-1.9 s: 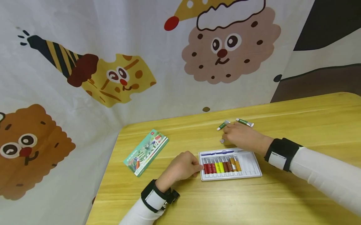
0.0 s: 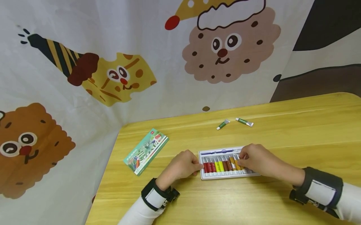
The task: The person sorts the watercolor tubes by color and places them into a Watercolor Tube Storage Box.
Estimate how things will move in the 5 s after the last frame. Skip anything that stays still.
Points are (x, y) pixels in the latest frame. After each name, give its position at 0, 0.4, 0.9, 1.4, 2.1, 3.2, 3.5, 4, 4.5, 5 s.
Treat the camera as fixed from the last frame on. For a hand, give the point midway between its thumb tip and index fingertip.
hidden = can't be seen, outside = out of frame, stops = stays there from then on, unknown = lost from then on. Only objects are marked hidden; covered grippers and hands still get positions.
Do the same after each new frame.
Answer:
green paint tube: (245, 122) (245, 122) (245, 122) (245, 122) (245, 122) (244, 122) (244, 123) (245, 121) (250, 118) (247, 129)
right hand: (241, 165) (242, 166) (246, 171) (247, 171) (245, 163) (249, 120) (248, 124) (250, 126) (252, 123) (249, 134)

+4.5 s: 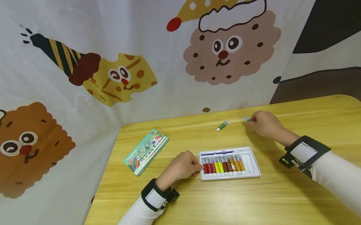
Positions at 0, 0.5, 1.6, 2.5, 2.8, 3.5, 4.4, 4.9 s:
green paint tube: (250, 120) (247, 130) (246, 164) stops
right hand: (252, 124) (249, 136) (248, 168) (248, 171) (249, 172) (247, 168) (230, 126) (228, 128)

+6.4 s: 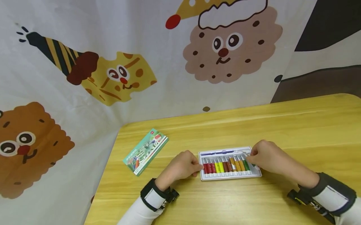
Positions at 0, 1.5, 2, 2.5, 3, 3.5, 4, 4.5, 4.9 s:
white plastic paint tray: (230, 163) (230, 163) (230, 163) (230, 163) (230, 164) (232, 163) (234, 163) (235, 162) (240, 154)
mint green illustrated box sleeve: (146, 152) (146, 152) (146, 152) (146, 152) (145, 151) (146, 152) (156, 149) (157, 149) (163, 151)
left hand: (202, 172) (202, 172) (202, 172) (201, 172) (163, 147) (145, 158) (154, 150) (140, 154) (145, 154)
right hand: (251, 164) (256, 168) (257, 159) (259, 162) (259, 163) (260, 163) (262, 161) (264, 160) (269, 154)

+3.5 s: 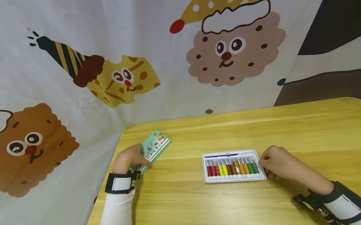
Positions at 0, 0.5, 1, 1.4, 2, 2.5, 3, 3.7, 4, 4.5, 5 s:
white plastic paint tray: (234, 166) (237, 166) (238, 165) (242, 157) (245, 152) (244, 152) (243, 152) stops
mint green illustrated box sleeve: (149, 153) (159, 151) (159, 151) (166, 153) (181, 151) (188, 152) (190, 152) (193, 154) (196, 154) (201, 154) (205, 154)
left hand: (148, 159) (156, 152) (143, 156) (147, 155) (162, 153) (169, 155) (171, 154) (174, 154) (176, 156) (181, 157) (184, 158)
right hand: (263, 166) (265, 164) (267, 163) (272, 158) (275, 154) (273, 154) (272, 153) (271, 152) stops

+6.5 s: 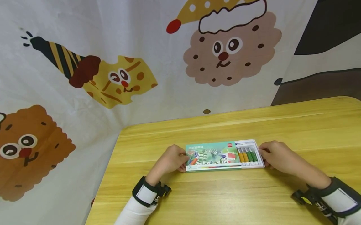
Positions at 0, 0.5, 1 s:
white plastic paint tray: (234, 156) (229, 158) (226, 158)
mint green illustrated box sleeve: (213, 156) (219, 158) (223, 158)
left hand: (191, 162) (195, 165) (197, 166)

